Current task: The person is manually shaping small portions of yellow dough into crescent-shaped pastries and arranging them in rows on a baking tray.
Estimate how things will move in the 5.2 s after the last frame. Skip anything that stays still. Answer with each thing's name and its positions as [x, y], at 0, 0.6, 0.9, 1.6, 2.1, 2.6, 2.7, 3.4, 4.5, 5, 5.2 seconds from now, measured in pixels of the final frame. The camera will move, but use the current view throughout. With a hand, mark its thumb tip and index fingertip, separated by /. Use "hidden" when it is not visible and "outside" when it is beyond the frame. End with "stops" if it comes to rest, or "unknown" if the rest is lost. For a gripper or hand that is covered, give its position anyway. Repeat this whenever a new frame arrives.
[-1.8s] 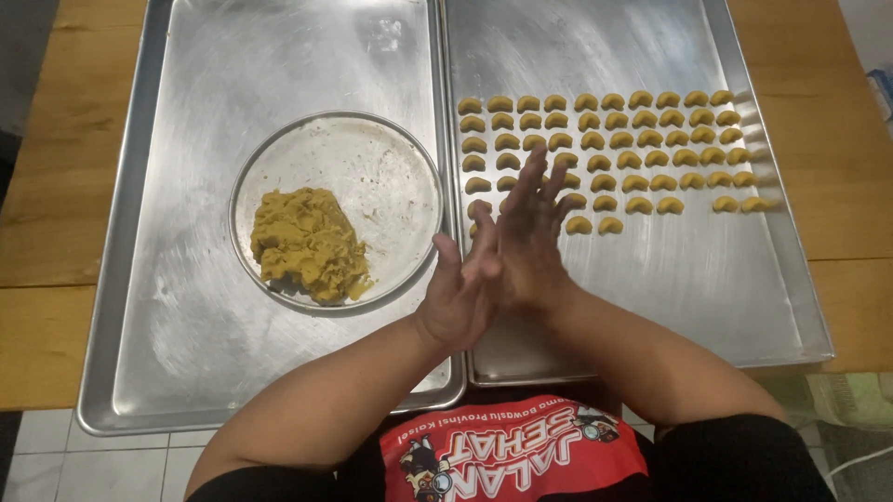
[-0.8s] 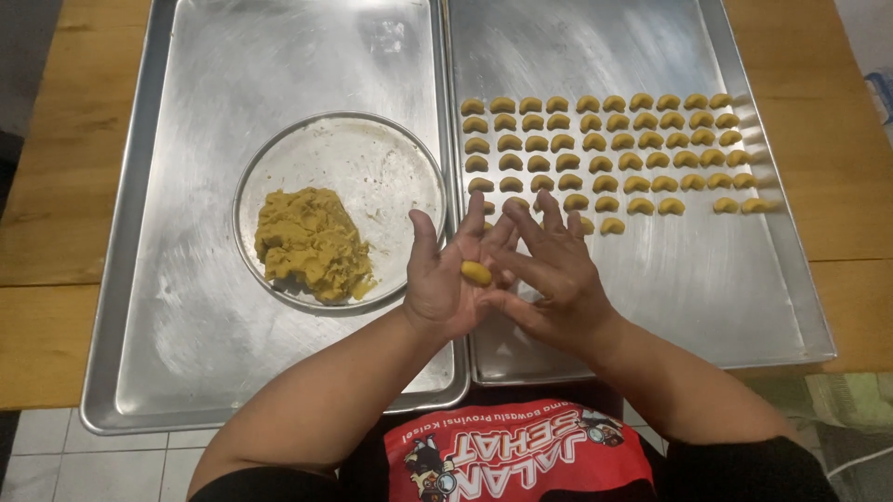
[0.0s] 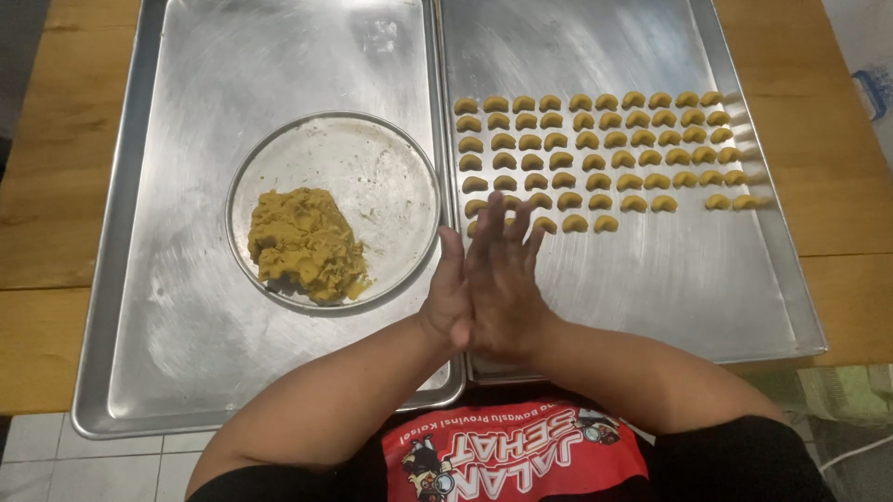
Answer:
yellow dough crescent: hidden hidden [476, 275] [512, 285] [581, 262] [697, 202] [695, 201] [714, 199] [691, 198] stops
left hand: [436, 224]/[517, 199] [435, 222]/[536, 209] [405, 217]/[498, 198] [496, 272]/[495, 196] [559, 274]/[526, 216] [683, 278]/[673, 253] [672, 277]/[668, 254] [670, 271]/[666, 256] [516, 240]/[515, 224] [484, 234]/[475, 215] [483, 234]/[473, 218]
right hand: [451, 343]/[482, 219] [457, 313]/[489, 195] [488, 285]/[498, 242] [506, 291]/[501, 278] [583, 266]/[581, 252] [705, 204]/[710, 191] [703, 204]/[707, 192] [716, 195]/[718, 187] [599, 212]/[596, 195] [525, 235]/[524, 218] [513, 226]/[513, 221]

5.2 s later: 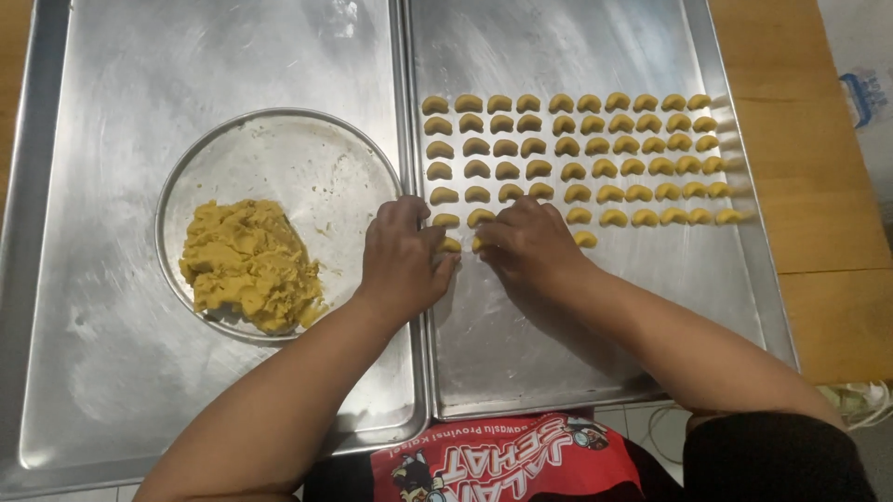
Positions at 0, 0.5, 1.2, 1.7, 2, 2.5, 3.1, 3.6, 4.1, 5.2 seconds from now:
left hand: [451, 257]/[440, 239] [445, 254]/[435, 249] [464, 253]/[456, 221] [504, 256]/[508, 233] [522, 263]/[528, 238] [513, 237]/[519, 222] [447, 220]/[449, 201] [441, 220]/[443, 204] [440, 223]/[442, 211] [468, 225]/[471, 215]
right hand: [484, 247]/[484, 241] [484, 257]/[485, 238] [514, 256]/[517, 238] [554, 249]/[549, 235] [560, 254]/[555, 233] [585, 257]/[577, 237] [609, 205]/[600, 190] [544, 221]/[540, 208] [532, 224]/[533, 211] [543, 205]/[536, 194]

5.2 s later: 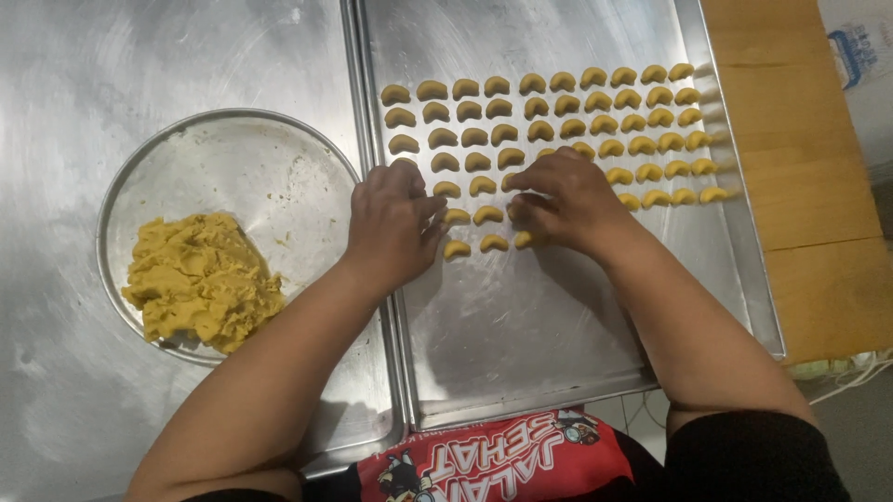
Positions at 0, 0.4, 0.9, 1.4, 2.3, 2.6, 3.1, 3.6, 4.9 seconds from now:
left hand: [438, 224]/[440, 213] [435, 218]/[451, 205] [405, 216]/[411, 204] [406, 233]/[408, 215] [500, 273]/[505, 253] [517, 301]/[526, 284] [526, 300]/[534, 281] [458, 305]/[468, 289] [611, 319]/[617, 299]
right hand: [516, 197]/[509, 186] [567, 208]/[557, 196] [564, 183]/[559, 171] [579, 194]/[564, 184] [610, 208]/[602, 189] [606, 213]/[592, 199] [651, 164]/[649, 146] [667, 148]/[665, 133] [655, 212]/[652, 187]

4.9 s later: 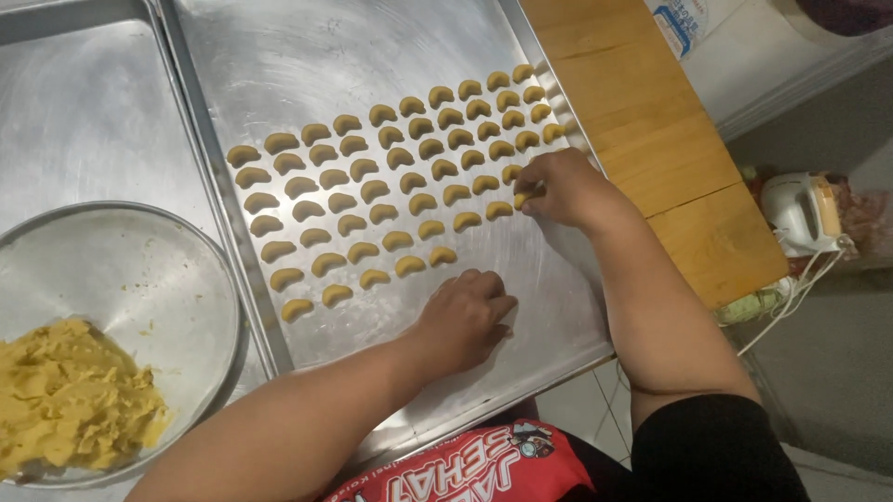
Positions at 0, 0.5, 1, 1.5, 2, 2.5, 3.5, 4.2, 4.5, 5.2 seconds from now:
left hand: [504, 327]/[505, 305] [506, 328]/[507, 306] [504, 329]/[507, 305] [454, 342]/[460, 323] [129, 368]/[115, 353] outside [49, 350]/[119, 331] outside/[97, 333] outside/[118, 333] [152, 365]/[308, 305]
right hand: [528, 212]/[519, 189] [552, 198]/[545, 174] [591, 177]/[574, 166] [513, 201]/[504, 183] [342, 292]/[330, 299] [140, 395]/[102, 389] [64, 428]/[47, 426] [100, 469]/[33, 364] outside [239, 424]/[216, 289]

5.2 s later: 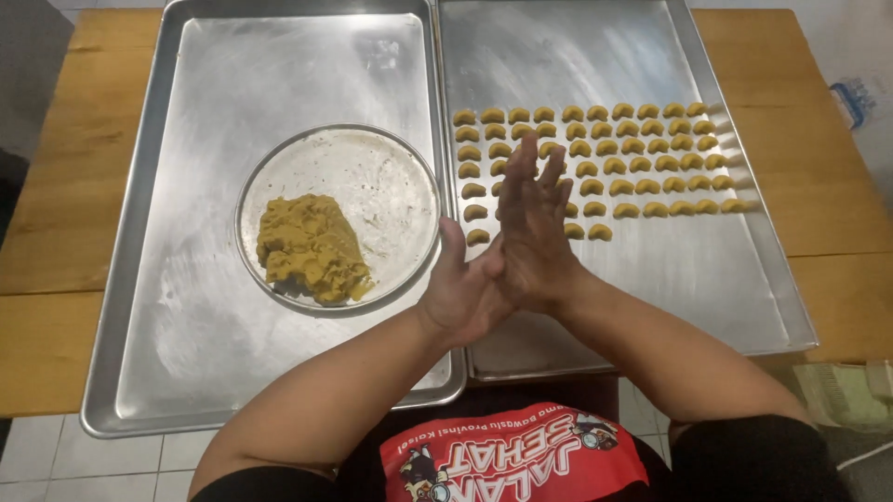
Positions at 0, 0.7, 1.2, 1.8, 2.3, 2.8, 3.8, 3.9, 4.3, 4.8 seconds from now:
left hand: [429, 214]/[535, 207] [418, 229]/[515, 199] [409, 223]/[490, 195] [411, 237]/[484, 200] [433, 246]/[488, 200] [424, 241]/[489, 201] [396, 220]/[501, 204] [402, 225]/[501, 210] [414, 220]/[501, 202] [408, 218]/[513, 211]
right hand: [472, 271]/[499, 167] [461, 337]/[467, 208] [450, 371]/[438, 266] [474, 303]/[506, 186] [465, 300]/[511, 189] [444, 361]/[460, 244] [530, 244]/[554, 136] [505, 249]/[536, 142] [440, 310]/[456, 206] [451, 280]/[476, 180]

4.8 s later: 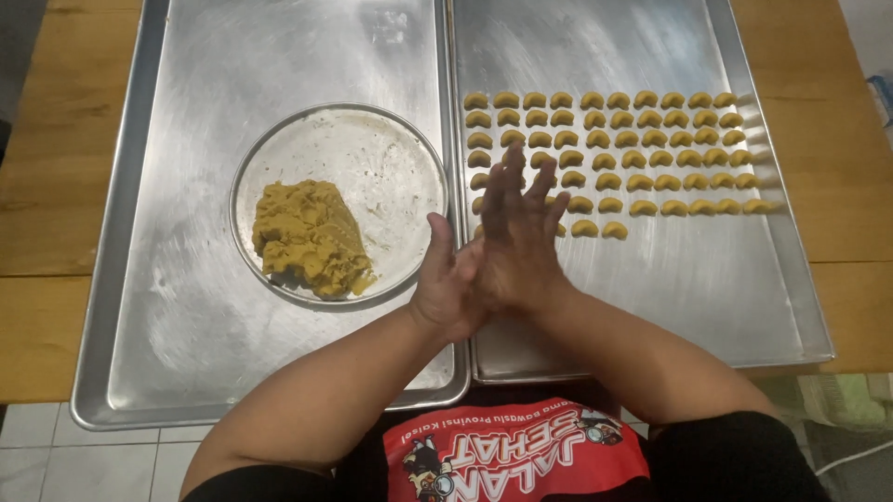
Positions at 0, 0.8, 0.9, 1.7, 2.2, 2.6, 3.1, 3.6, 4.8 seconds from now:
yellow dough crescent: hidden [642, 323] [702, 321] [851, 291] [851, 273] [817, 222] [799, 217] [803, 216] [736, 234]
left hand: [416, 212]/[530, 208] [579, 243]/[577, 180] [639, 254]/[620, 186] [718, 242]/[731, 216] [764, 252]/[726, 235] [794, 267]/[747, 261] [780, 263]/[740, 263] [775, 269]/[741, 266] [296, 195]/[296, 170]
right hand: [460, 280]/[492, 172] [575, 306]/[568, 284] [605, 302]/[601, 280] [725, 299]/[730, 275] [754, 287]/[758, 271] [773, 235]/[781, 223] [763, 240]/[766, 226] [772, 237]/[776, 234] [421, 236]/[404, 230]

